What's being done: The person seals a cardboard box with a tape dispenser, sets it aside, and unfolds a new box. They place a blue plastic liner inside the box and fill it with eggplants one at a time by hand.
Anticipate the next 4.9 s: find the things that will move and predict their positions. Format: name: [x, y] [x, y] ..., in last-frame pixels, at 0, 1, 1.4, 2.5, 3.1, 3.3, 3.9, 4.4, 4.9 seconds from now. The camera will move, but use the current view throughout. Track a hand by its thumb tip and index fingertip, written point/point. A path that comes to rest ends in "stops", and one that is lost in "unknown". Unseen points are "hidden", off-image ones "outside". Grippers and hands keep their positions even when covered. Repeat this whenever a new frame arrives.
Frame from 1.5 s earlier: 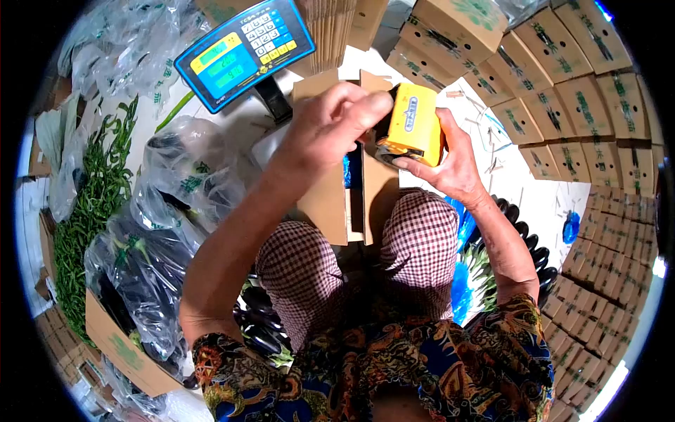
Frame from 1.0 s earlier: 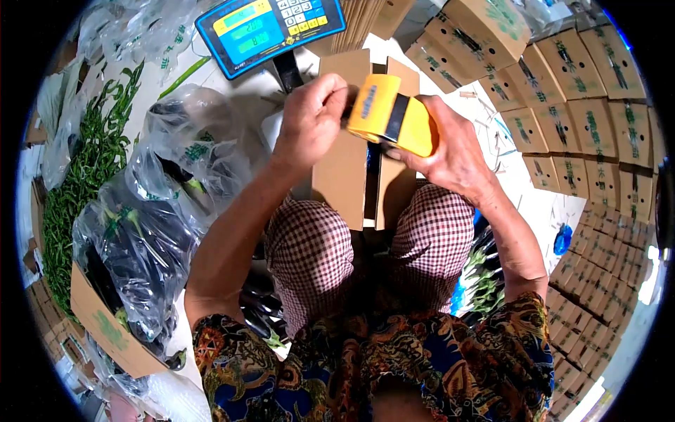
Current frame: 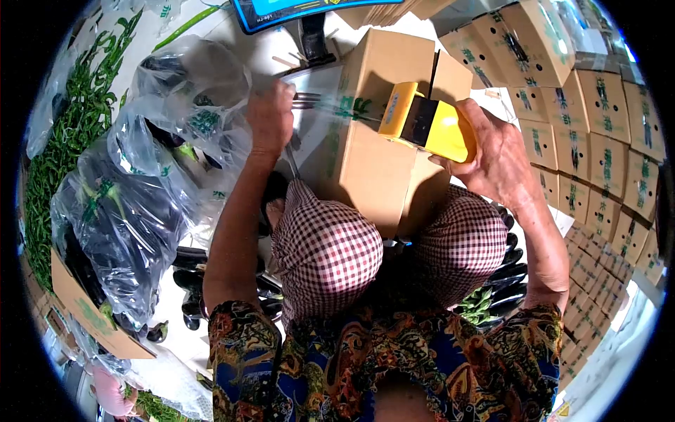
yellow tape dispenser: [427, 123] [432, 129] [434, 128] [471, 158] [479, 157] [429, 126] [405, 119] [465, 161] [444, 158]
cardboard box with green print: [395, 137] [395, 137] [393, 134] [397, 138] [395, 140] [380, 133] [366, 125] [365, 126] [374, 127]
left hand: [293, 89]/[288, 92] [351, 56]/[350, 48] [425, 67]/[419, 47] [419, 46]/[414, 32] [343, 94]/[356, 100] [325, 86]/[334, 88] [328, 80]/[318, 71] [325, 77]/[316, 79] [339, 75]/[349, 84]
right hand: [450, 148]/[458, 110] [453, 151]/[465, 119] [457, 152]/[470, 120] [472, 171]/[483, 152] [493, 178]/[502, 156] [461, 153]/[467, 131] [444, 142]/[445, 117] [470, 175]/[479, 153] [450, 162]/[457, 151]

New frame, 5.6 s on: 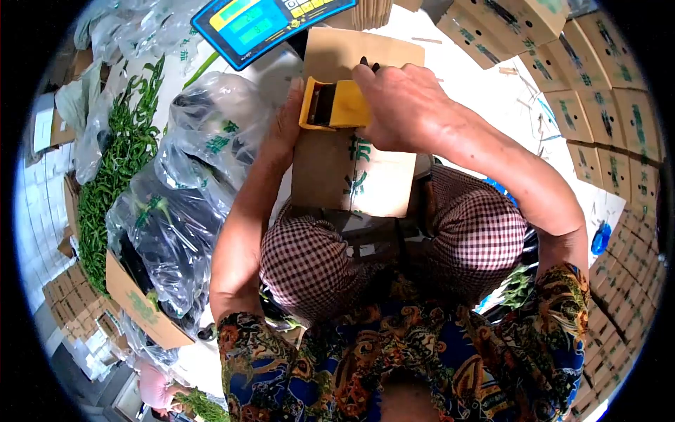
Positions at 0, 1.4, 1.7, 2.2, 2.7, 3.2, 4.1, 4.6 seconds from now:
yellow tape dispenser: [335, 105] [479, 160] [443, 142] [421, 124] [522, 75] [448, 117] [489, 135] [472, 127]
cardboard box with green print: [356, 127] [343, 122] [341, 121] [333, 120] [408, 137] [385, 154] [366, 150] [366, 139]
left hand: [297, 85]/[321, 84] [298, 85]/[294, 87] [297, 85]/[297, 89] [285, 88]/[286, 87] [430, 158]/[447, 100] [286, 142]/[277, 136] [277, 82]/[295, 81] [283, 126]/[277, 116]
right hand: [375, 121]/[374, 84] [478, 173]/[491, 156] [461, 158]/[461, 137] [426, 141]/[435, 131] [537, 58]/[513, 55] [444, 97]/[443, 98] [506, 118]/[485, 115] [473, 113]/[468, 110]

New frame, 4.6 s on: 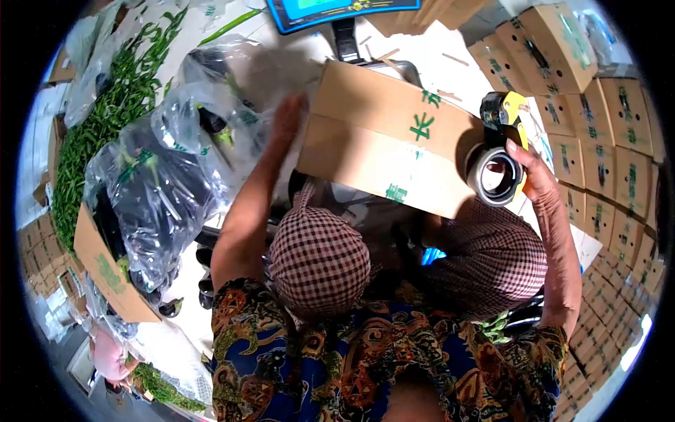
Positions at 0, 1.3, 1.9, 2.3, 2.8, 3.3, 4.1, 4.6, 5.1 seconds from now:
yellow tape dispenser: [500, 153] [434, 139] [404, 143] [393, 134] [385, 124] [366, 118] [362, 118] [373, 119] [377, 124]
cardboard box with green print: [390, 137] [390, 137] [390, 137] [390, 137] [390, 137] [390, 137] [390, 137] [386, 143] [371, 141]
left hand: [302, 106]/[297, 94] [223, 120]/[228, 118] [336, 128]/[357, 128] [342, 115]/[356, 110] [248, 100]/[253, 99] [257, 109]/[262, 106] [317, 115]/[318, 117] [324, 94]/[329, 86] [303, 66]/[327, 71]
right hand: [508, 141]/[497, 136] [424, 179]/[452, 134] [398, 184]/[425, 126] [392, 176]/[421, 121] [400, 161]/[417, 113] [383, 155]/[396, 106] [384, 137]/[381, 97] [390, 139]/[389, 100] [391, 150]/[397, 105]

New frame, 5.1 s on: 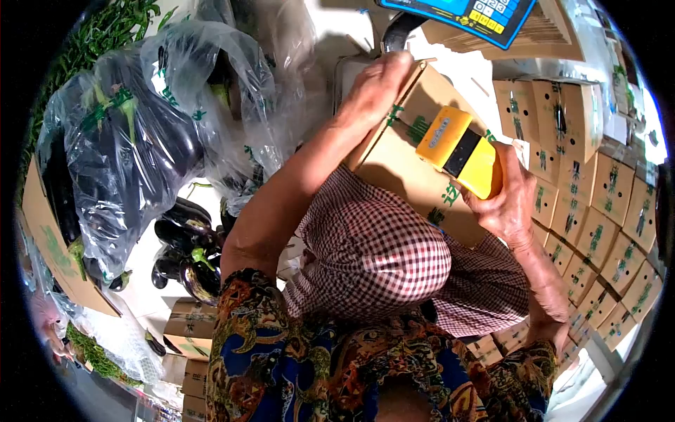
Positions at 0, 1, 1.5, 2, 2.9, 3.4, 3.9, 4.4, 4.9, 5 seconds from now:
yellow tape dispenser: [461, 153] [509, 221] [487, 204] [467, 188] [485, 224] [458, 177] [471, 172] [478, 177] stops
cardboard box with green print: [420, 153] [455, 169] [455, 162] [457, 150] [448, 145] [455, 150] [468, 164] [427, 155] stops
left hand: [405, 54]/[410, 68] [432, 76]/[414, 51] [418, 64]/[395, 41] [412, 40]/[379, 27] [403, 37]/[364, 25] [413, 41]/[379, 33] [420, 56]/[400, 62] [369, 78]/[382, 83] [360, 83]/[375, 90] [366, 85]/[380, 92]
right hand: [465, 182]/[490, 147] [508, 239]/[523, 223] [486, 215]/[496, 202] [472, 195]/[478, 187] [484, 235]/[496, 225] [476, 184]/[481, 175] [468, 178]/[477, 173] [451, 161]/[434, 153] [466, 192]/[448, 183] [470, 215]/[454, 206]

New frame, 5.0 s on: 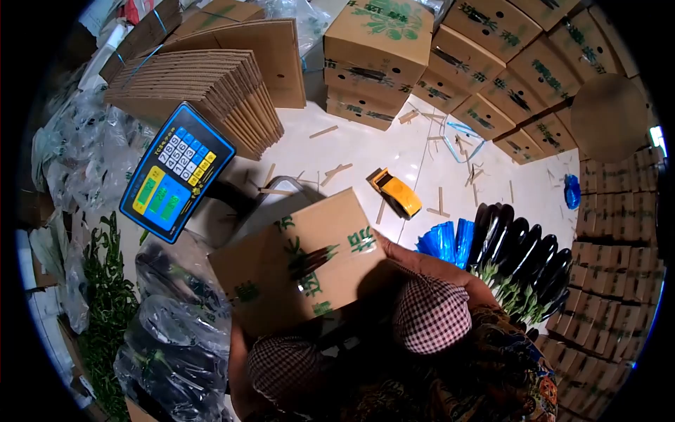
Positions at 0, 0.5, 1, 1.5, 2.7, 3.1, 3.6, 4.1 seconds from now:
cardboard box with green print: [301, 262] [324, 255] [314, 245] outside hidden hidden hidden hidden
cardboard box with green print: [139, 411] [139, 411] [139, 411] [139, 411] [139, 411] [139, 411] outside outside
left hand: [215, 281]/[236, 264] [225, 260]/[247, 246] [214, 256]/[239, 238] [287, 57]/[314, 59] [264, 213]/[268, 213] [179, 413]/[163, 413] outside unknown
right hand: [401, 245]/[388, 250] [406, 252]/[394, 260] [387, 216]/[372, 227] [503, 23]/[487, 4] [351, 174]/[348, 173] [349, 213]/[342, 211] [377, 206]/[382, 197] [353, 224]/[337, 198]

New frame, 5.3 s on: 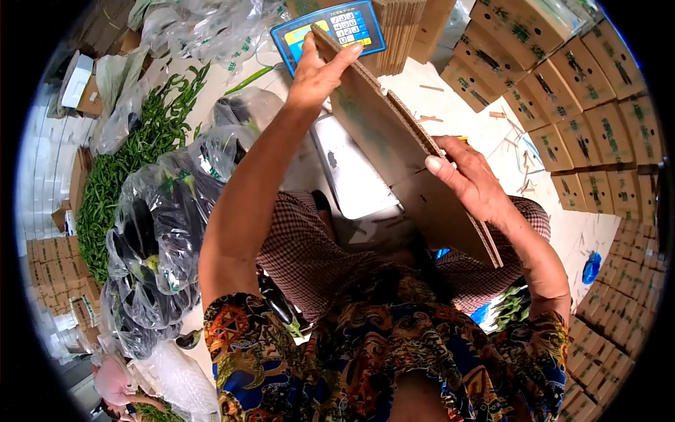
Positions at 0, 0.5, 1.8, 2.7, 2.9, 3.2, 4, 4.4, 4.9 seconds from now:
yellow tape dispenser: [461, 140] [461, 140] [461, 140] [461, 140] [461, 140] [461, 140] [461, 140] [470, 151] [496, 147]
cardboard box with green print: [401, 153] [403, 135] [400, 124] [393, 122] [396, 125] [391, 133] [395, 138] [387, 148] [387, 148]
left hand: [359, 47]/[330, 30] [295, 71]/[281, 71] [347, 110]/[345, 116] [329, 78]/[325, 69] [327, 79]/[332, 74] [306, 73]/[315, 78] [346, 67]/[350, 70] [349, 65]/[349, 67] [353, 65]/[350, 67]
right hand: [430, 163]/[436, 145] [461, 95]/[468, 101] [473, 88]/[473, 83] [414, 77]/[410, 47] [432, 96]/[451, 77] [406, 159]/[416, 102] [487, 96]/[487, 84] [462, 165]/[479, 157] [498, 148]/[498, 148]

